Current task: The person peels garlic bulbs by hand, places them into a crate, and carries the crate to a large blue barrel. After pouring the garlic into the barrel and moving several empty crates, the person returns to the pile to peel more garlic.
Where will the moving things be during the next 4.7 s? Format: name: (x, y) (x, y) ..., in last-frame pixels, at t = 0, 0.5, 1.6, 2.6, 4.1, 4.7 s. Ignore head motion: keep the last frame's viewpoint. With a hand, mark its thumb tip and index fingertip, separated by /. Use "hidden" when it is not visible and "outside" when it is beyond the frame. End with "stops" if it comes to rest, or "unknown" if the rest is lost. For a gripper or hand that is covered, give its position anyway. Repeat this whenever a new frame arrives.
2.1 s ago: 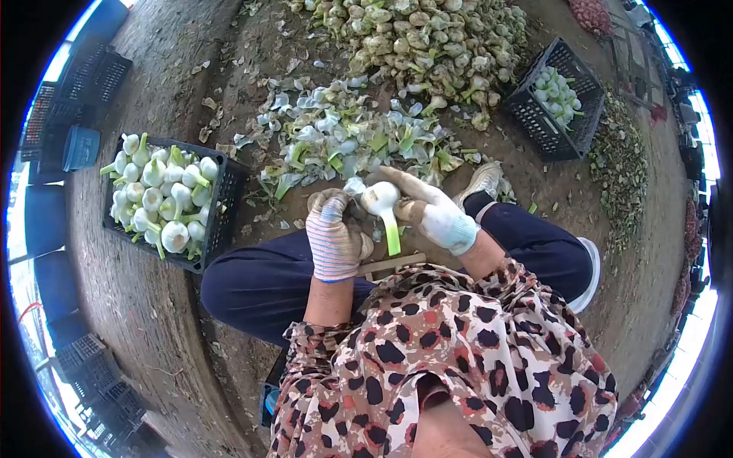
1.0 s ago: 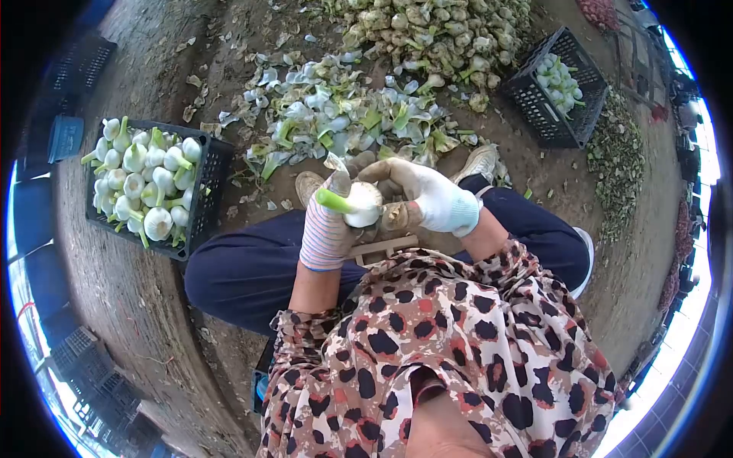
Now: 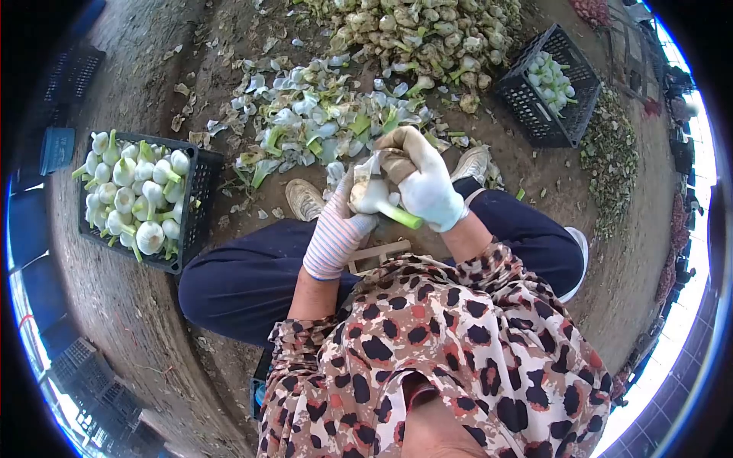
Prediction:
garlic bulb with green stem: hidden hidden (387, 147) (357, 207) (363, 215) (364, 168)
left hand: (373, 215)/(359, 171) (366, 195)/(352, 162) (404, 168)/(372, 126) (328, 214)/(363, 186) (327, 217)/(337, 203) (250, 182)/(258, 180)
right hand: (388, 158)/(382, 150) (414, 112)/(408, 106) (423, 139)/(402, 129) (383, 195)/(366, 181) (386, 226)/(362, 191) (374, 197)/(358, 158)

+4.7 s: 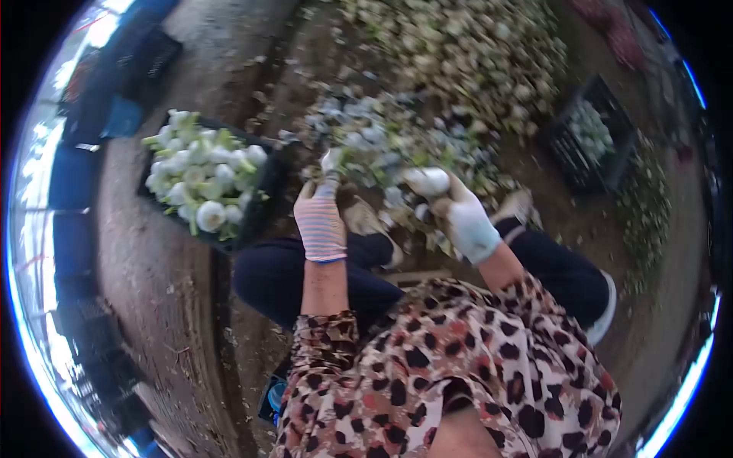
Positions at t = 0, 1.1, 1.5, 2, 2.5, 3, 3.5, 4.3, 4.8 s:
garlic bulb with green stem: hidden hidden hidden hidden (408, 203) (412, 205) (410, 214) (420, 229) (432, 219)
left hand: (333, 174)/(339, 175) (381, 186)/(382, 179) (380, 187)/(386, 193) (416, 188)/(417, 187) (434, 199)/(406, 161) (452, 226)/(413, 177) (417, 212)/(433, 197) (452, 253)/(435, 197) (432, 223)/(431, 208)
right hand: (434, 206)/(424, 173) (446, 203)/(418, 190) (387, 145)/(378, 113) (484, 118)/(490, 116) (450, 176)/(442, 160) (449, 192)/(435, 182) (453, 206)/(444, 187) (462, 209)/(455, 177) (460, 233)/(446, 196)

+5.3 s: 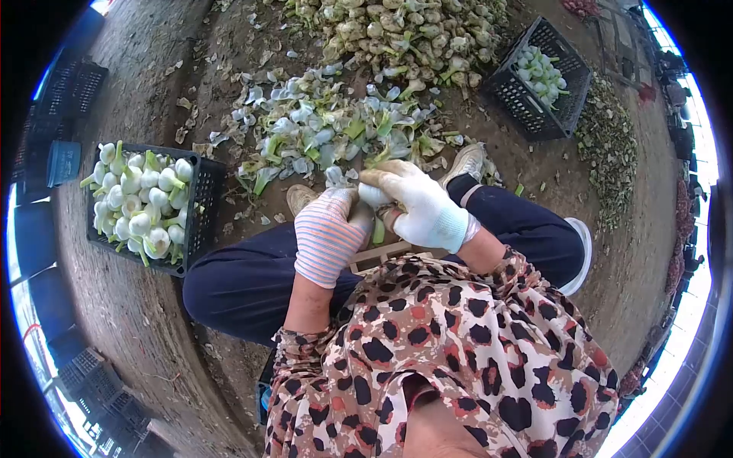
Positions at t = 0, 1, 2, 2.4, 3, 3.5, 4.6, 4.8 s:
garlic bulb with green stem: (374, 194) (378, 177) (294, 228) (268, 246) stops
garlic bulb with green stem: hidden hidden hidden hidden (353, 158) (364, 187) (361, 239) (350, 245)
left hand: (361, 210)/(358, 196) (351, 180)/(351, 166) (338, 181)/(342, 179) (359, 191)/(356, 187) (375, 173)/(340, 142) (381, 208)/(345, 162) (354, 245)/(345, 197) (348, 259)/(337, 203)
right hand: (398, 209)/(364, 174) (387, 182)/(363, 183) (361, 109)/(359, 95) (426, 90)/(442, 85) (375, 154)/(363, 143) (386, 183)/(367, 164) (436, 175)/(429, 166) (460, 171)/(459, 124)

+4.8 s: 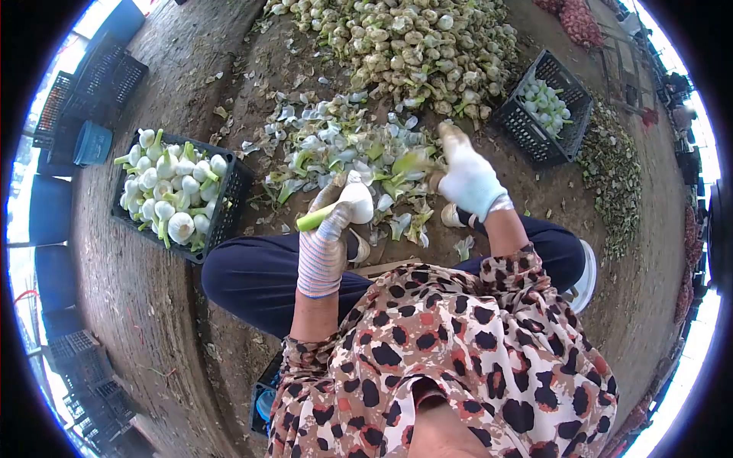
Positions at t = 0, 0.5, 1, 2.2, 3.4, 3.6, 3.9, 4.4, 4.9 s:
garlic bulb with green stem: (353, 204) (332, 239) (267, 223) (146, 191) hidden hidden hidden hidden hidden
left hand: (351, 208)/(347, 178) (326, 254)/(296, 193) (282, 244)/(209, 187) (143, 196)/(129, 189) (115, 192)/(104, 188) (124, 160)/(115, 163) (126, 159)/(122, 167) (127, 162)/(124, 166) (122, 165)/(125, 169)
right hand: (440, 166)/(439, 131) (388, 184)/(378, 174) (291, 258)/(272, 181) (335, 161)/(323, 151) (158, 144)/(148, 132) (233, 141)/(240, 140) (231, 200)/(233, 203) (227, 204)/(233, 209) (227, 182)/(225, 187)

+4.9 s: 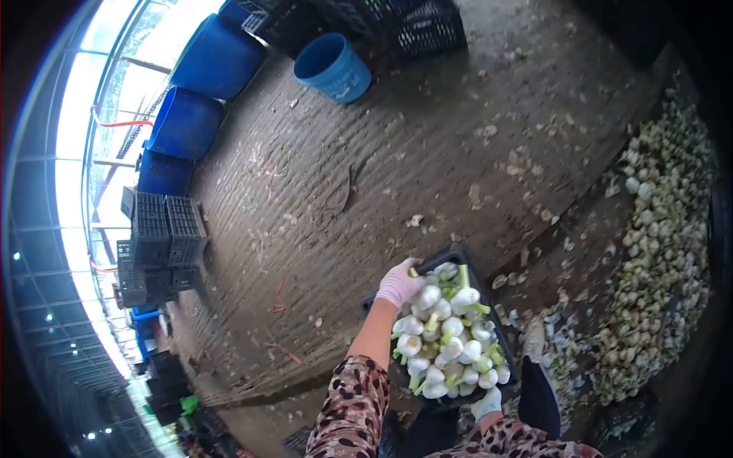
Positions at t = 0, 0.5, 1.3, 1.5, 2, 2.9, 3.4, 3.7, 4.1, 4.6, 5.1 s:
black crate of peeled garlic: (447, 332) (486, 394) outside outside (71, 93) (82, 88) (80, 101) (85, 98) (99, 96) (115, 91) (118, 83)
left hand: (426, 280)/(417, 262) (381, 412)/(377, 395) (187, 447)/(195, 424) (154, 392)/(163, 368) (69, 211)/(83, 211) (80, 145)/(88, 148) (82, 169)/(88, 172) (87, 167)/(94, 173) (86, 156)/(93, 162) (88, 146)/(96, 151) (99, 125)/(110, 124)
right hand: (489, 380)/(483, 375) (599, 370)/(606, 340) unknown

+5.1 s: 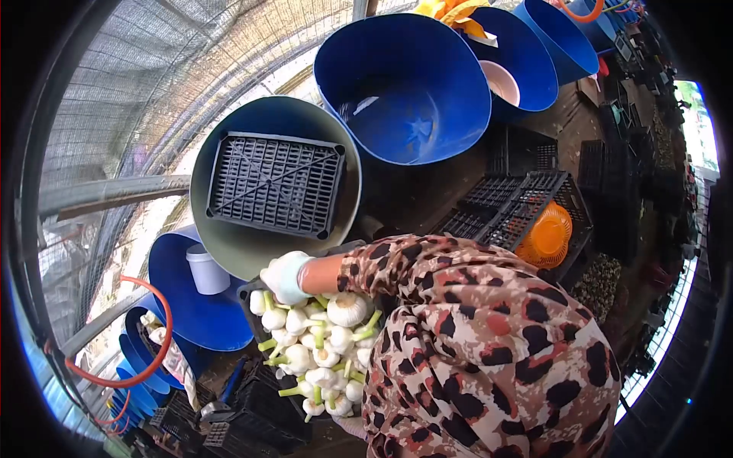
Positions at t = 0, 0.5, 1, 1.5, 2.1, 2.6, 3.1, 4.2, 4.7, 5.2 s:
black crate of peeled garlic: (315, 338) (318, 331) (341, 335) (353, 324) (328, 327) (290, 320) (286, 315) (269, 319) (278, 329) (275, 329)
empty black plastic crate: (276, 183) (276, 183) (270, 186) (252, 209) (268, 210) (265, 207) (286, 190) (252, 203) (238, 227) (319, 251)
left hand: (326, 397)/(330, 383) (327, 387)/(333, 375) (332, 399)/(338, 387) (333, 383)/(338, 375) (312, 382)/(311, 378) (257, 362)/(259, 358) (250, 367)/(253, 364) (251, 361)/(256, 354) (263, 372)/(270, 367) (267, 369)/(272, 363)
right hand: (280, 294)/(276, 281) (279, 227)/(283, 224) (301, 154)/(312, 146) (274, 168)/(283, 157) (290, 163)/(298, 154) (299, 163)/(306, 158) (319, 147)/(324, 131) (265, 212)/(260, 195) (288, 220)/(284, 198) (408, 254)/(415, 226)

